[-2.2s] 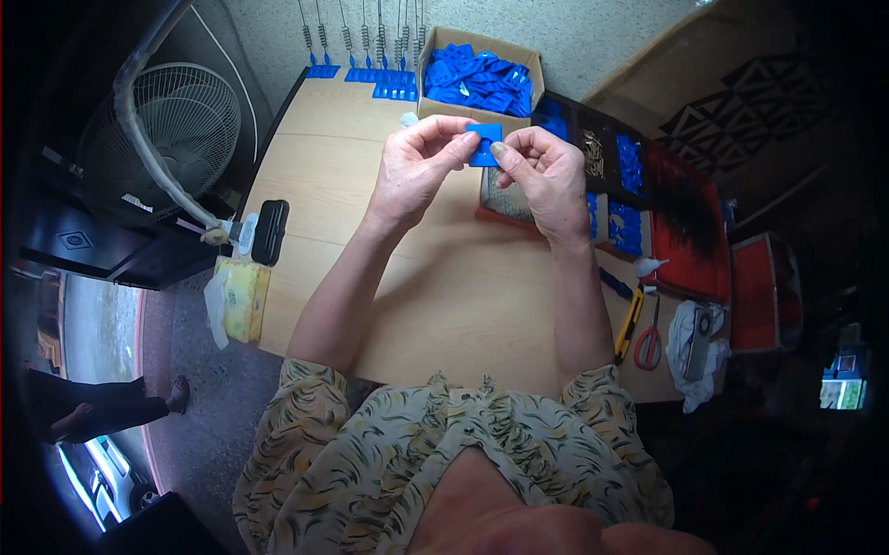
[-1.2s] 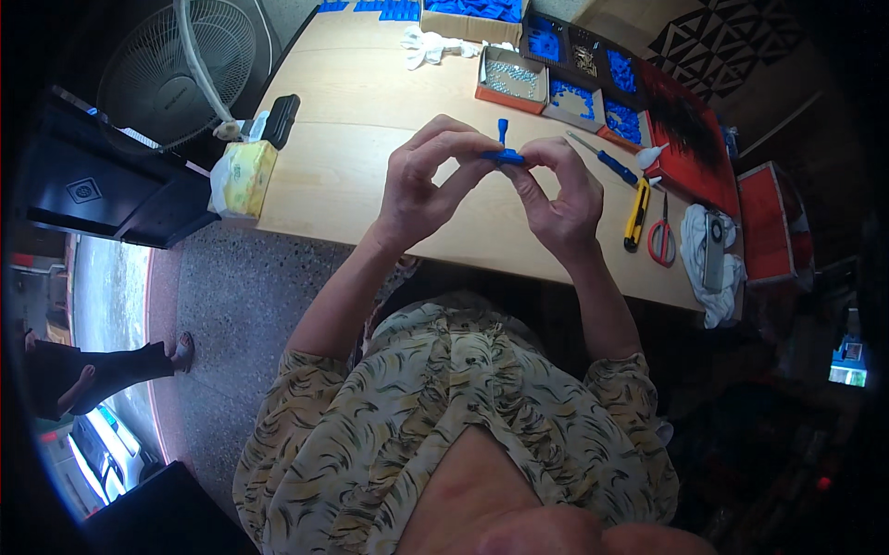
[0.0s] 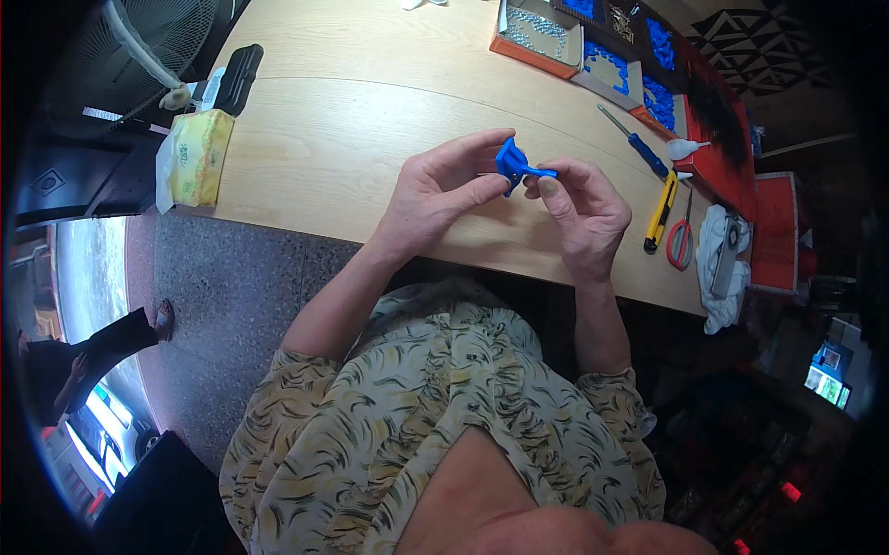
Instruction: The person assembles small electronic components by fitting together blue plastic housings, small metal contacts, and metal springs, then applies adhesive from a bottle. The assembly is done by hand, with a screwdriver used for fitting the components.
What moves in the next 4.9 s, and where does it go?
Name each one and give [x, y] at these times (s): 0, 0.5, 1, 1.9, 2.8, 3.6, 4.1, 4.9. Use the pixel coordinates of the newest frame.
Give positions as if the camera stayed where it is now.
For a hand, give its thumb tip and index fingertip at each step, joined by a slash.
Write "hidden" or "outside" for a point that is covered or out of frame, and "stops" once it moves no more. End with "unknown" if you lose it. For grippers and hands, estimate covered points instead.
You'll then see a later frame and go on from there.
blue plastic base with stem: [515, 165] [516, 170] [521, 168] [532, 110] [535, 116] [519, 84] stops
left hand: [504, 183]/[508, 133] [499, 179]/[502, 136] [504, 175]/[506, 137] [530, 126]/[529, 91] [528, 126]/[530, 100] [513, 79]/[514, 72] [498, 62]/[494, 57] [591, 59]/[597, 56]
right hand: [544, 185]/[544, 166] [546, 181]/[543, 164] [556, 173]/[546, 161] [545, 130]/[554, 106] [544, 104]/[541, 94] [573, 93]/[561, 90] [572, 93]/[564, 103] [546, 101]/[556, 122]

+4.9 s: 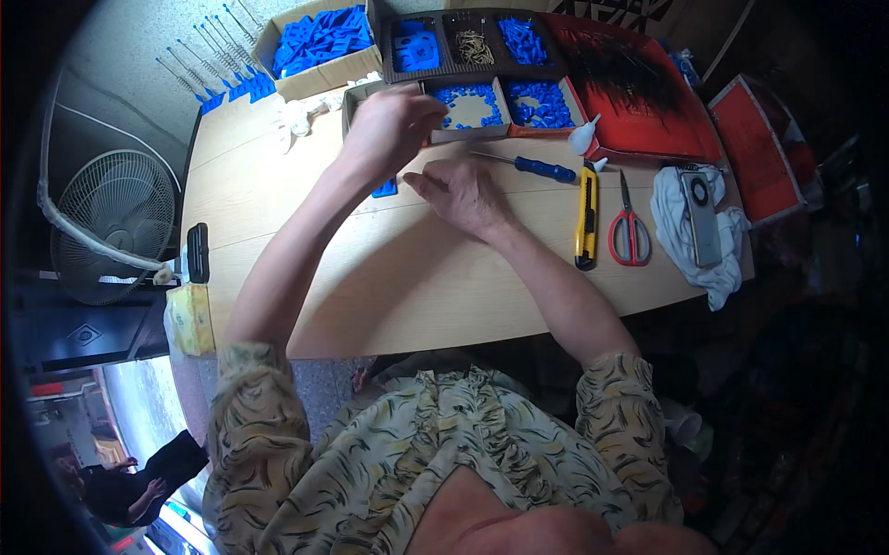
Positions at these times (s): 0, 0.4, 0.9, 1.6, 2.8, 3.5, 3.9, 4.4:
black wire rod with spring coil: hidden hidden hidden hidden hidden hidden [571, 43] [498, 102]
left hand: [433, 116]/[439, 108] [458, 97]/[458, 100] [449, 89]/[450, 93] [310, 158]/[310, 151] [264, 171]/[267, 167] [285, 159]/[286, 154] stops
right hand: [412, 180]/[437, 191] [408, 180]/[418, 184] [401, 179]/[413, 184] [403, 189]/[425, 196] [631, 84]/[634, 81] [601, 71]/[605, 70] [576, 38]/[569, 33] [500, 73]/[496, 68]

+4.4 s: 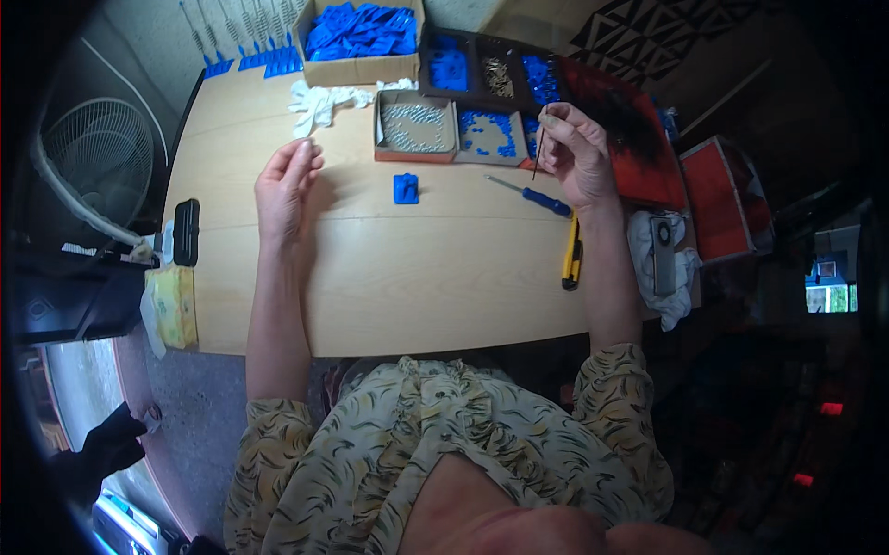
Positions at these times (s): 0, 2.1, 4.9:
white glue bottle: hidden [418, 108] [347, 114]
right hand: [547, 124]/[544, 118] [444, 103]/[419, 95] [348, 99]/[350, 110]

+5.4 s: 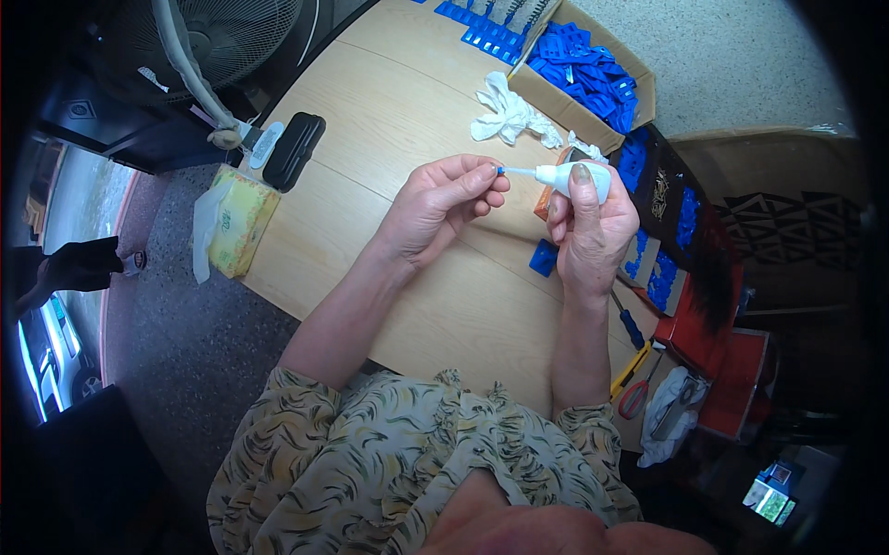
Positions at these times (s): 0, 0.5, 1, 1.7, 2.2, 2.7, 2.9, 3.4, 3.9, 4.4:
tiny blue plastic cap: [500, 171] [500, 171] [499, 169] [497, 175] [534, 219] [501, 179] [496, 171] stops
white glue bottle: [572, 179] [572, 180] [573, 177] [620, 196] [702, 341] [614, 206] [585, 172] [575, 170] stops
left hand: [484, 168]/[498, 169] [486, 166]/[498, 171] [483, 167]/[497, 169] [481, 174]/[495, 173] [521, 209]/[527, 211] [493, 177]/[501, 181] [482, 166]/[492, 171] [477, 163]/[494, 164] [480, 162]/[496, 165] unknown
right hand: [582, 167]/[568, 167] [581, 167]/[569, 169] [585, 164]/[568, 172] [645, 201]/[619, 187] [708, 344]/[709, 319] [638, 209]/[615, 185] [605, 167]/[581, 155] [589, 157]/[575, 151] [584, 160]/[574, 154] [582, 162]/[573, 157]

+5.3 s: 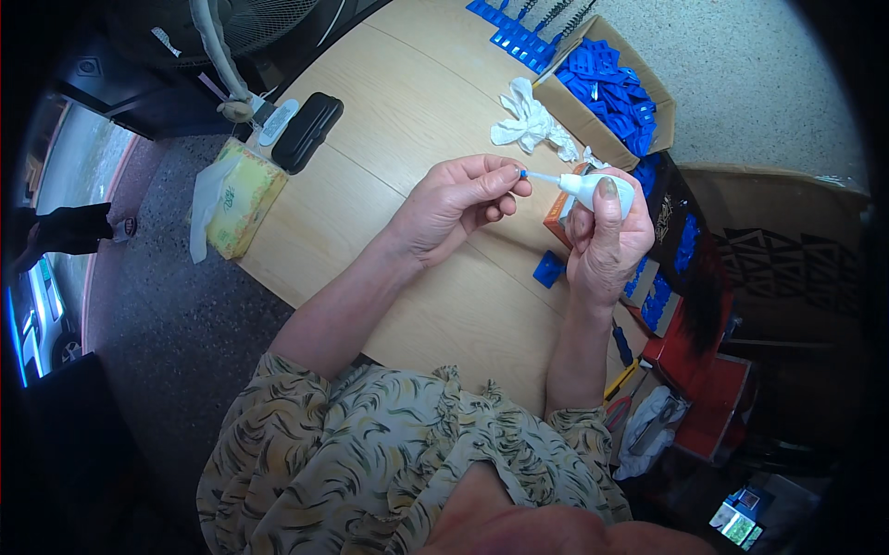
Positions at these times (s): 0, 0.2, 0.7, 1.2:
white glue bottle: [594, 190] [594, 189] [615, 186] [706, 352]
right hand: [605, 182]/[598, 175] [605, 182]/[597, 174] [646, 188]/[619, 177] [713, 355]/[727, 338]

